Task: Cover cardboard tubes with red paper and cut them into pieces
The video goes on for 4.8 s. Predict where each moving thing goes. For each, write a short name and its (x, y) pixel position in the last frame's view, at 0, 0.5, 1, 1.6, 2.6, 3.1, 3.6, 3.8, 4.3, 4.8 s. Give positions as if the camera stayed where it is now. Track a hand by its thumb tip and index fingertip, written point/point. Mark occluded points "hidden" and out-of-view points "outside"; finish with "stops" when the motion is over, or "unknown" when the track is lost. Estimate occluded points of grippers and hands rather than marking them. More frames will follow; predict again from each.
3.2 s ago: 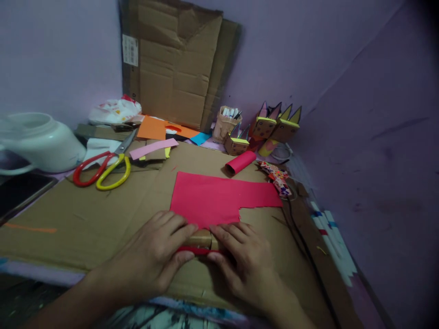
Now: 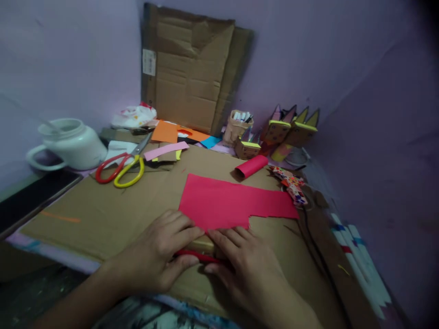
red paper sheet: (219, 208) (214, 212) (196, 211) (211, 208) (213, 203) (213, 204) (213, 203) (214, 205) (217, 207) (213, 209)
brown cardboard tube: (199, 244) (197, 245) (184, 245) (195, 237) (196, 238) (196, 240) (191, 237) (192, 237) (194, 237) (189, 233)
brown cardboard tube: hidden hidden hidden hidden hidden hidden hidden (229, 242) (238, 244) (230, 243)
left hand: (192, 254)/(207, 239) (152, 261)/(171, 222) (168, 270)/(177, 235) (178, 239)/(182, 233) (181, 245)/(200, 228) (181, 251)/(199, 231) (182, 244)/(194, 229) (180, 243)/(193, 228) (180, 244)/(191, 228) (172, 242)/(183, 223)
right hand: (203, 267)/(205, 235) (212, 263)/(206, 236) unknown

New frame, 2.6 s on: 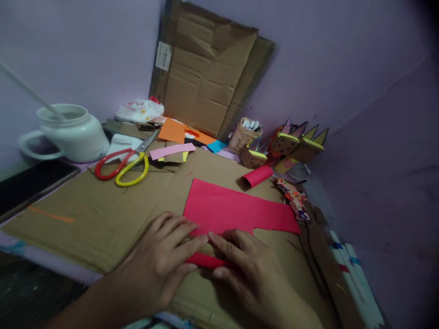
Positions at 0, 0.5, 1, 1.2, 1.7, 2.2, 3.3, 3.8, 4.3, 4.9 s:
red paper sheet: (223, 213) (222, 214) (224, 213) (223, 215) (228, 218) (218, 217) hidden hidden (230, 220) (225, 212)
brown cardboard tube: (204, 249) (203, 251) (199, 248) (201, 248) (202, 248) (193, 241) hidden hidden (182, 245) (205, 244)
brown cardboard tube: hidden hidden hidden (237, 256) (250, 261) (233, 254) hidden hidden (262, 259) (233, 248)
left hand: (187, 256)/(210, 240) (187, 262)/(208, 243) (190, 256)/(203, 240) (188, 255)/(202, 239) (187, 255)/(200, 238) (174, 250)/(188, 230) unknown
right hand: (213, 269)/(205, 237) (213, 269)/(202, 243) (211, 273)/(207, 239) (223, 282)/(223, 234) (262, 277)/(258, 238) (293, 252)/(285, 242) (361, 291)/(350, 279) (342, 297)/(345, 280) (273, 294)/(277, 276) (231, 258)/(232, 243)

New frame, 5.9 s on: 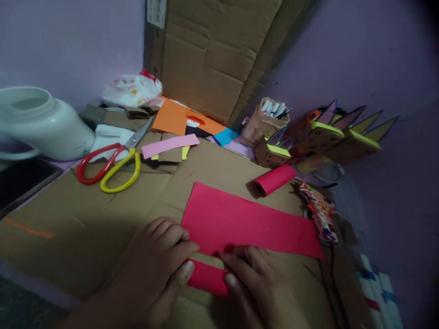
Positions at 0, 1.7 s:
red paper sheet: (230, 228) (219, 233)
left hand: (187, 263)/(202, 254) (186, 308)/(210, 312)

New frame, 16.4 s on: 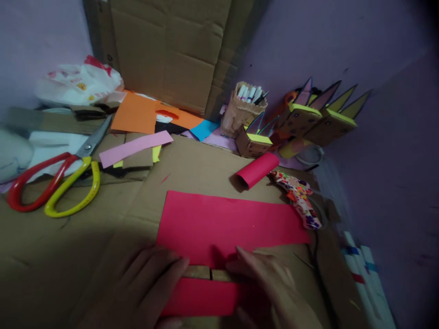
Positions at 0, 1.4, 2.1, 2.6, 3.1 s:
brown cardboard tube: (193, 272) (192, 278) (190, 279) (177, 282) (178, 281)
left hand: (171, 302)/(187, 266) (172, 281)/(191, 273) (172, 284)/(191, 276) (159, 281)/(177, 270) (149, 289)/(166, 297)
right hand: (250, 302)/(237, 248) (236, 298)/(230, 251) unknown

